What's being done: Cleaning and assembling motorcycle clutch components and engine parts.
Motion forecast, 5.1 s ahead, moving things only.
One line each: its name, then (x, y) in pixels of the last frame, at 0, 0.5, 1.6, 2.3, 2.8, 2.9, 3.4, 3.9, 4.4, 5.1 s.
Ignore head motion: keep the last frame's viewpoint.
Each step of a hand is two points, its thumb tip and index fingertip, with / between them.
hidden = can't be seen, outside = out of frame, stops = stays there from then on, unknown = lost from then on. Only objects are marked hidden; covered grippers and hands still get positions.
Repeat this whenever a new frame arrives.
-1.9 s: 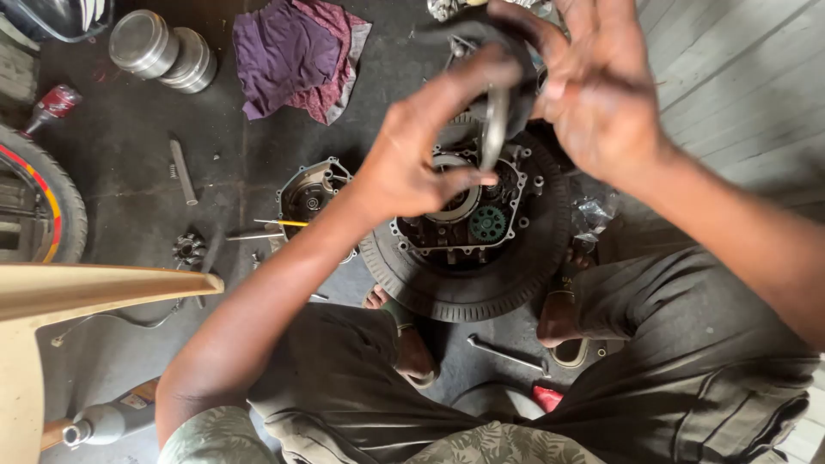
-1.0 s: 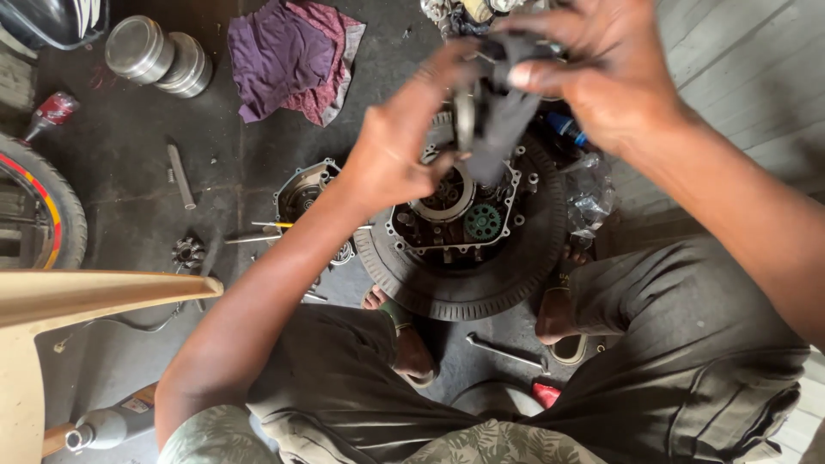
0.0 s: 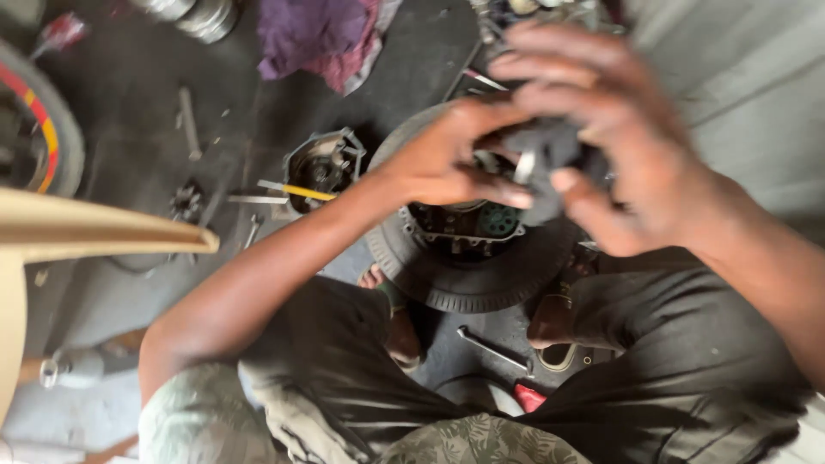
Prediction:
round metal clutch plate with holes: (522, 165) (530, 95) (537, 124) (513, 120) (541, 112) (545, 98) (536, 104) (484, 82) (510, 79) (574, 128)
dark grey rag: (557, 161) (528, 139) (562, 138) (550, 124) (569, 140) (564, 141) (556, 149) (550, 119) (513, 170) (531, 17)
left hand: (523, 205)/(560, 110) (534, 156)/(536, 35) (520, 133)/(550, 106) (528, 152)/(534, 79) (537, 172)/(557, 90) (534, 154)/(534, 78) (554, 146)/(521, 28) (455, 24)/(506, 29) (482, 53)/(538, 53) (617, 160)/(605, 65)
right hand: (562, 152)/(535, 96) (567, 118)/outside (577, 115)/outside (489, 166)/(526, 49) (583, 61)/outside (585, 58)/outside (561, 88)/(570, 13) (556, 112)/(543, 55) (502, 209)/(484, 160) (665, 77)/outside

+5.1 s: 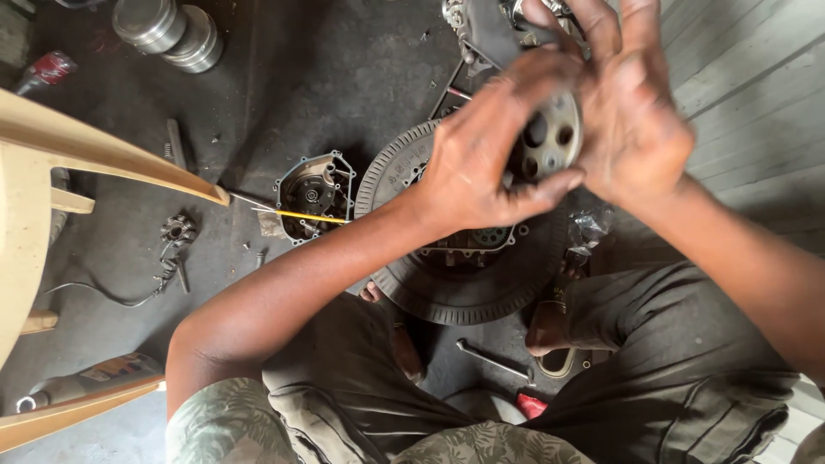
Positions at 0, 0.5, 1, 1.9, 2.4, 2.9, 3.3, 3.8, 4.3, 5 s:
round metal clutch plate with holes: (544, 135) (514, 109) (500, 105) (515, 126) (506, 119) (457, 99) (472, 124) (503, 94) (522, 153) (495, 126)
dark grey rag: (496, 32) (555, 67) (508, 174) (535, 156) (536, 162) (558, 121) (522, 178) (515, 179) (510, 216) (478, 191)
left hand: (586, 164)/(568, 75) (501, 96)/(506, 116) (407, 22)/(481, 14) (470, 52)/(482, 22) (519, 168)/(515, 73) (437, 71)/(484, 46) (473, 83)/(502, 88) (534, 160)/(505, 48) (516, 164)/(547, 126) (523, 133)/(507, 88)
right hand: (624, 85)/outside (710, 45)/outside (607, 112)/outside (609, 112)/outside (533, 127)/outside (584, 89)/(570, 1) (525, 152)/(523, 70) (561, 165)/outside (612, 97)/outside (548, 130)/(537, 6)

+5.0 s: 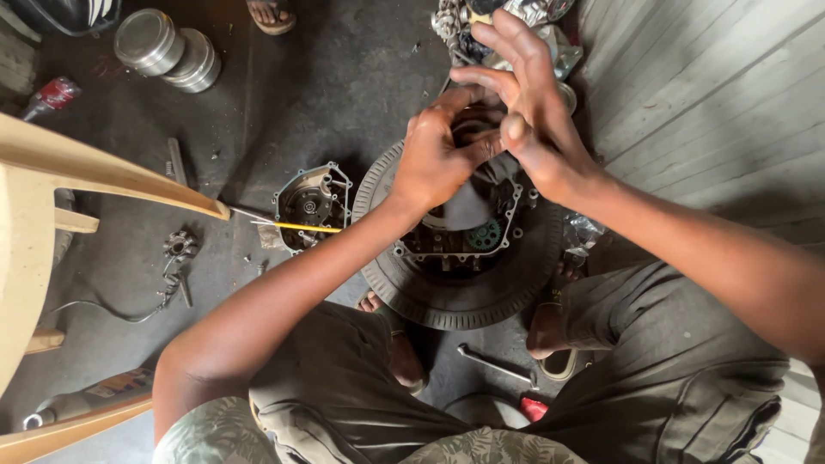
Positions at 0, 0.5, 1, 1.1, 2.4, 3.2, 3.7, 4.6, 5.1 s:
round metal clutch plate with holes: (482, 133) (455, 111) (433, 89) (432, 97) (469, 95) (478, 76) (490, 70) (484, 77) (490, 89)
dark grey rag: (467, 196) (467, 167) (473, 146) (501, 134) (511, 105) (490, 156) (503, 155) (495, 174) (501, 191)
left hand: (509, 138)/(493, 96) (461, 92)/(476, 85) (407, 65)/(454, 47) (401, 63)/(447, 44) (433, 75)/(485, 49) (450, 95)/(492, 48) (467, 92)/(500, 44) (458, 107)/(486, 39) (469, 136)/(498, 43)
right hand: (525, 134)/(513, 16) (465, 132)/(487, 20) (500, 130)/(507, 134) (535, 82)/(538, 99) (496, 117)/(491, 101) (515, 117)/(497, 105) (502, 108)/(503, 92) (504, 128)/(495, 111) (505, 135)/(534, 124)

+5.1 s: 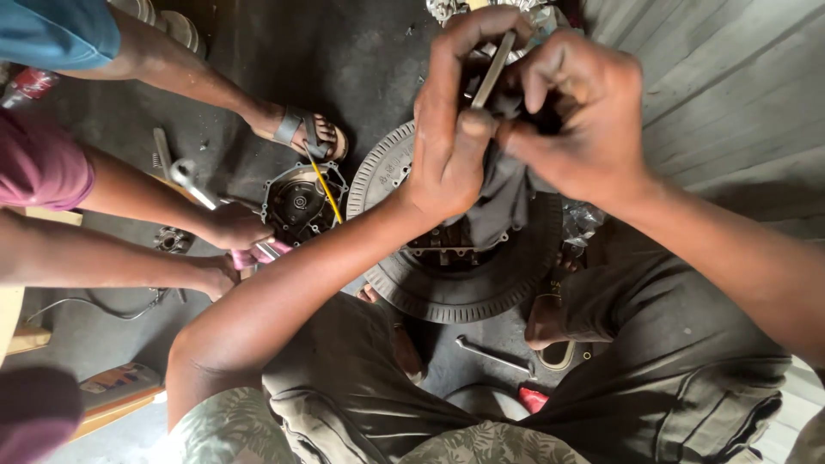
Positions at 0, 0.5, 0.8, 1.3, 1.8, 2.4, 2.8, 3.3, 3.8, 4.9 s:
round metal clutch plate with holes: (492, 72) (476, 65) (471, 81) (484, 64) (489, 58) (486, 83) (477, 85) (477, 78) (493, 68) (481, 88)
dark grey rag: (503, 180) (495, 145) (493, 148) (500, 130) (502, 156) (493, 189) (504, 158) (499, 162) (509, 172) (497, 198)
left hand: (471, 124)/(499, 22) (449, 69)/(482, 7) (435, 47)/(492, 41) (466, 60)/(502, 42) (483, 74)/(503, 20) (468, 92)/(508, 58) (456, 89)/(503, 46) (459, 88)/(502, 40) (470, 117)/(501, 28) (462, 106)/(513, 55)
right hand: (506, 122)/(537, 109) (513, 82)/(543, 82) (497, 95)/(515, 106) (500, 112)/(517, 118) (512, 86)/(546, 93) (496, 138)/(535, 133) (506, 102)/(540, 107) (495, 124)/(516, 130) (505, 101)/(549, 89) (499, 141)/(531, 140)

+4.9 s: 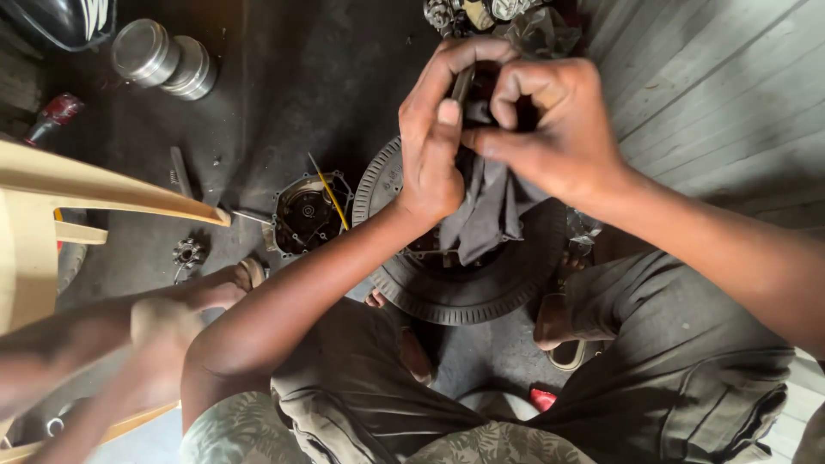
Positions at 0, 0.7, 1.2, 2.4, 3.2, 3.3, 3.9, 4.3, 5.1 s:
round metal clutch plate with holes: (464, 88) (434, 101) (451, 111) (433, 100) (428, 105) (432, 108) (446, 126) (407, 107) (426, 136)
dark grey rag: (490, 196) (536, 137) (501, 131) (542, 148) (484, 127) (481, 130) (522, 81) (504, 64) (507, 89)
left hand: (445, 106)/(496, 55) (361, 51)/(454, 50) (392, 74)/(472, 60) (357, 76)/(459, 35) (362, 64)/(452, 34) (375, 69)/(457, 32) (466, 100)/(491, 95) (398, 60)/(422, 69) (437, 92)/(463, 98)
right hand: (489, 140)/(520, 137) (541, 87)/(561, 61) (464, 96)/(486, 89) (533, 100)/(521, 114) (470, 128)/(476, 90) (467, 129)/(476, 85) (526, 71)/(540, 14) (583, 11)/(596, 2) (528, 70)/(530, 22)

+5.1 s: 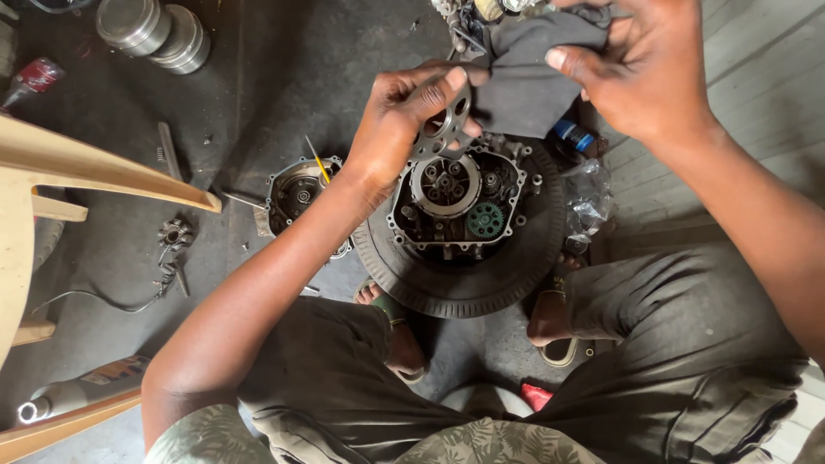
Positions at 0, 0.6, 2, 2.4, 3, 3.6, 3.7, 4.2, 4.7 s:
round metal clutch plate with holes: (442, 119) (445, 121) (454, 126) (451, 126) (443, 108) (441, 80) (451, 97) (459, 77) (474, 42)
dark grey rag: (531, 75) (523, 87) (527, 138) (504, 160) (495, 137) (520, 109) (493, 118) (470, 136) (478, 100)
left hand: (460, 72)/(483, 81) (458, 70)/(490, 95) (475, 86)/(500, 101) (482, 104)/(504, 106) (430, 45)/(466, 74) (410, 38)/(447, 9) (424, 52)/(459, 19) (448, 89)/(475, 18) (479, 72)/(474, 40)
right hand: (554, 56)/(563, 4) (549, 51)/(561, 35) (517, 102)/(546, 78) (522, 96)/(523, 83) (529, 86)/(522, 80) (549, 57)/(533, 54) (508, 114)/(490, 87) (497, 184)/(467, 115) (527, 153)/(532, 37)

